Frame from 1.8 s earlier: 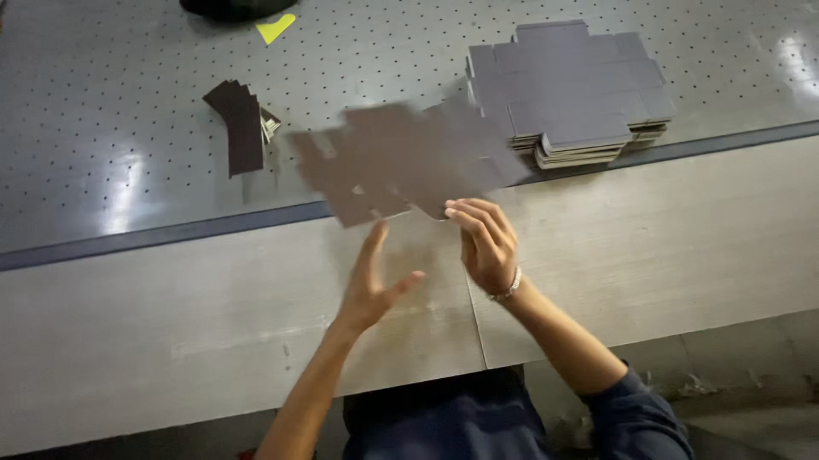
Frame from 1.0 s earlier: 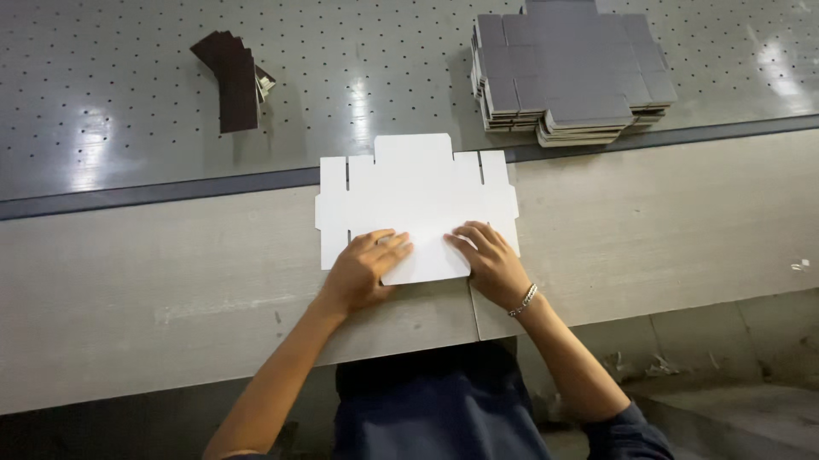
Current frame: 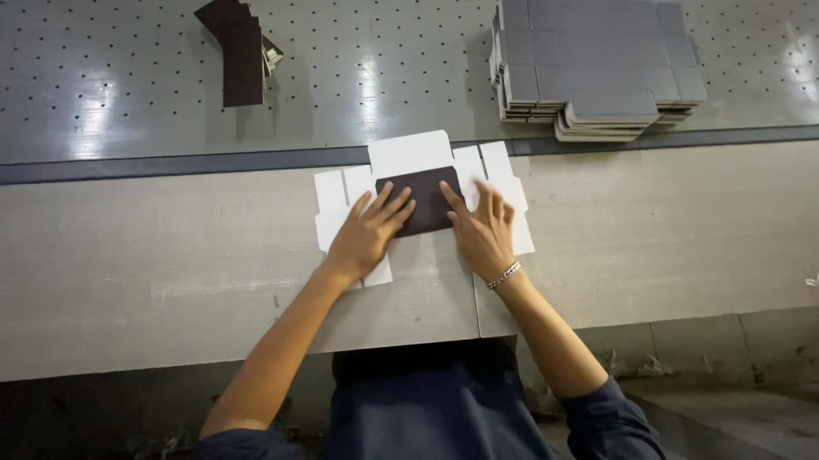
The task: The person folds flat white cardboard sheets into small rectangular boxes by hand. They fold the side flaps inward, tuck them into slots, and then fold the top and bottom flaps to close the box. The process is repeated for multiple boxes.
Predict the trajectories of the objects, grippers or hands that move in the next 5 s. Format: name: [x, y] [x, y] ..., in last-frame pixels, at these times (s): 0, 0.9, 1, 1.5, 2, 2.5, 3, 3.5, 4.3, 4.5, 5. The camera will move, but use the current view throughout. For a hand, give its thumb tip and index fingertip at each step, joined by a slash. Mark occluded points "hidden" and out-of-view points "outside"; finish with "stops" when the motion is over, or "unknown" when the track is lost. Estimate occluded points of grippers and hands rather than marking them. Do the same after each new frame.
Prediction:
white and dark brown cardboard box blank: [421, 211] [421, 214] [423, 213] [416, 211] [415, 214] [413, 213] [411, 212] [412, 221] [414, 235] [413, 235] [408, 251]
left hand: [400, 225]/[416, 203] [440, 280]/[439, 212] [436, 247]/[407, 181] [372, 280]/[401, 261] [385, 267]/[395, 269] [405, 256]/[413, 230] [411, 321]/[394, 232] [422, 275]/[418, 242] [398, 263]/[420, 219] [420, 246]/[419, 211] [429, 291]/[434, 285]
right hand: [450, 213]/[443, 185] [437, 230]/[430, 200] [436, 221]/[451, 175] [467, 284]/[449, 268] [455, 258]/[452, 258] [444, 246]/[442, 209] [457, 244]/[448, 211] [430, 282]/[434, 237] [431, 246]/[424, 199] [428, 235]/[414, 202] [446, 196]/[455, 158]

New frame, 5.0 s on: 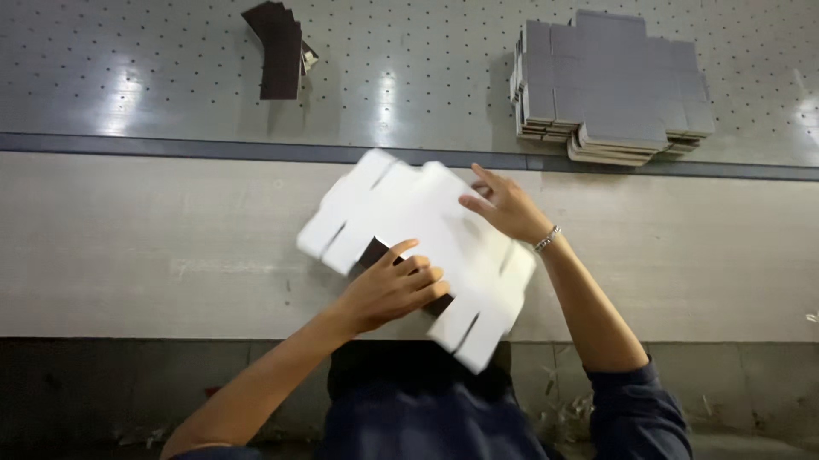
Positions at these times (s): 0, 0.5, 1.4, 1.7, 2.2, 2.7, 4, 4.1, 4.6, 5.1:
white and dark brown cardboard box blank: [420, 250] [423, 208] [428, 234] [429, 230] [426, 229] [428, 224] [424, 221] stops
left hand: [437, 290]/[443, 283] [434, 313]/[428, 235] [383, 273]/[407, 257] [406, 241]/[394, 193] [441, 300]/[431, 220] [409, 233]/[386, 190] [414, 259]/[425, 237] [411, 259]/[424, 237] [418, 312]/[403, 235] [415, 269]/[411, 240]
right hand: [461, 202]/[472, 168] [462, 250]/[473, 233] [489, 285]/[462, 259] [458, 242]/[479, 199] [429, 239]/[425, 202] [462, 230]/[475, 208] [450, 255]/[459, 221] [451, 257]/[451, 221] [459, 252]/[461, 217] [441, 270]/[444, 243]

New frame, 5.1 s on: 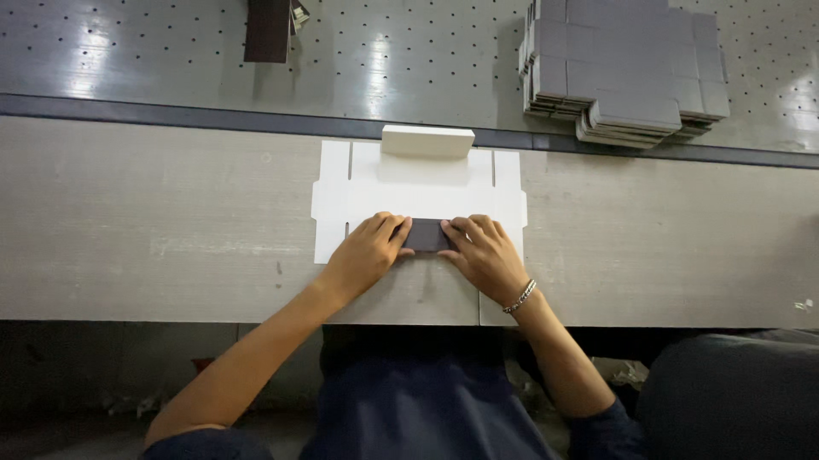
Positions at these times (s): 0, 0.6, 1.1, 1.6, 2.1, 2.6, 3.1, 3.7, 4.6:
white and dark brown cardboard box blank: [420, 203] [421, 205] [427, 209] [432, 207] [425, 209] [430, 210] [428, 204] [425, 204] [458, 159]
left hand: [414, 253]/[409, 222] [401, 218]/[409, 203] [437, 227]/[448, 215] [388, 253]/[391, 233] [405, 316]/[411, 256] [395, 309]/[401, 260] [396, 228]/[364, 170] [430, 293]/[425, 225] [429, 254]/[452, 245]
right hand: [440, 255]/[444, 227] [440, 208]/[440, 180] [452, 180]/[489, 125] [499, 205]/[525, 187] [441, 295]/[461, 244] [482, 270]/[464, 245] [463, 230]/[499, 185] [427, 237]/[424, 198] [477, 267]/[461, 259]

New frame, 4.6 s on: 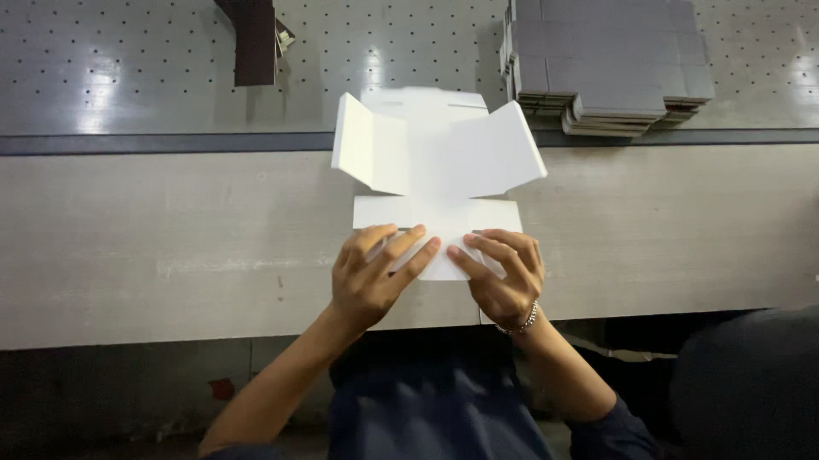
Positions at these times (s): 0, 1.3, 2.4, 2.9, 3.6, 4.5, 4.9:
white and dark brown cardboard box blank: [438, 158] [422, 187] [412, 243] [405, 194] [421, 217] [428, 197] [423, 203]
left hand: [418, 252]/[439, 242] [420, 256]/[416, 231] [376, 292]/[364, 259] [449, 330]/[443, 250] [412, 334]/[430, 288] [405, 227]/[369, 174] [416, 251]/[435, 236]
right hand: [465, 262]/[449, 255] [429, 257]/[428, 234] [446, 222]/[448, 196] [453, 251]/[463, 226] [458, 339]/[442, 277] [474, 220]/[491, 187] [465, 222]/[451, 192]

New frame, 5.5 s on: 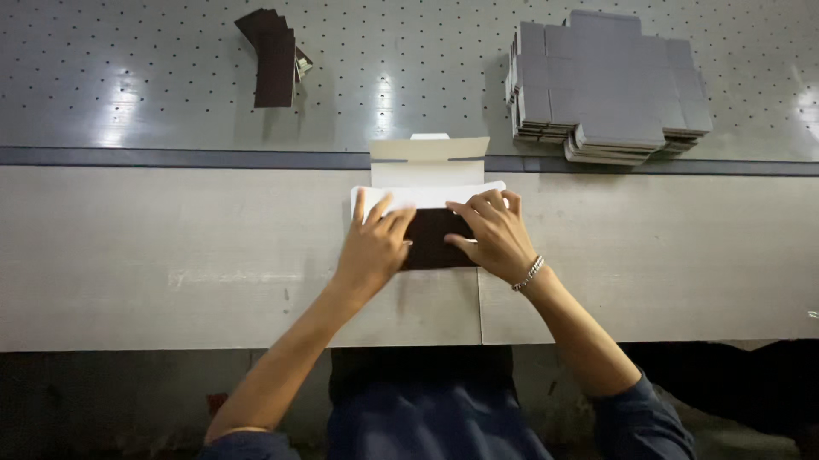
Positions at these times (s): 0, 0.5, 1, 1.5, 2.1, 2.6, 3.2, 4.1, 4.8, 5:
white and dark brown cardboard box blank: [429, 225] [421, 192] [422, 195] [424, 195] [422, 204] [425, 210] [423, 213] [425, 241] [430, 243] [420, 255]
left hand: [409, 245]/[415, 209] [395, 274]/[408, 271] [410, 254]/[417, 226] [437, 296]/[432, 237] [421, 236]/[417, 228] [439, 250]/[436, 206] [438, 262]/[434, 216] [372, 288]/[370, 281] [378, 271]/[362, 224] [356, 243]/[342, 227]
right hand: [450, 241]/[451, 207] [454, 275]/[447, 274] [441, 250]/[443, 217] [424, 263]/[428, 218] [437, 224]/[437, 219] [429, 233]/[428, 192] [438, 258]/[434, 216] [407, 282]/[395, 277] [386, 265]/[377, 249] [388, 299]/[379, 307]

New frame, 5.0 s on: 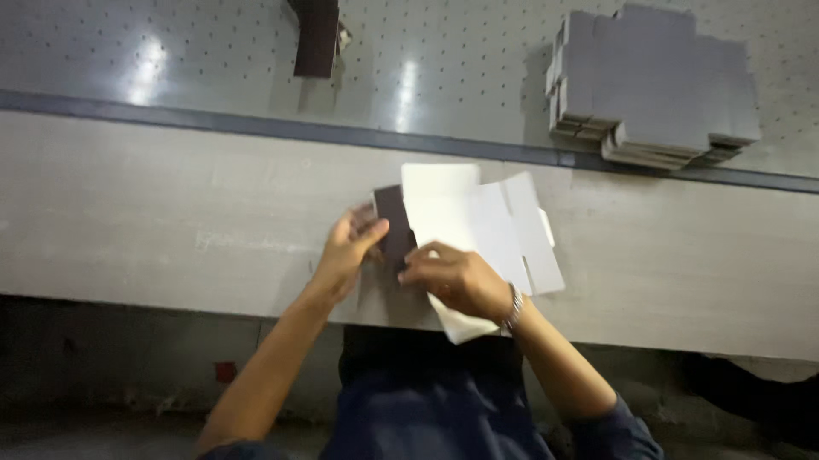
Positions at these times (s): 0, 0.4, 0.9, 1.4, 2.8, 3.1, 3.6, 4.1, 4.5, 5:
white and dark brown cardboard box blank: [450, 239] [398, 166] [413, 186] [417, 217] [433, 208] [455, 199] [482, 210] [482, 212] [483, 215] [472, 214]
left hand: [386, 221]/[371, 205] [417, 241]/[400, 234] [458, 256]/[458, 261] [446, 236]/[467, 218] [348, 233]/[366, 227] [413, 261]/[439, 218] [420, 238]/[427, 231] [414, 245]/[420, 231] [425, 221]/[406, 192] [412, 199]/[408, 195]
right hand: [417, 279]/[408, 285] [464, 261]/[448, 241] [463, 240]/[460, 238] [492, 260]/[478, 236] [538, 190]/[564, 148] [438, 270]/[431, 246] [434, 263]/[437, 226] [449, 260]/[438, 230] [430, 218]/[446, 176] [436, 264]/[426, 261]

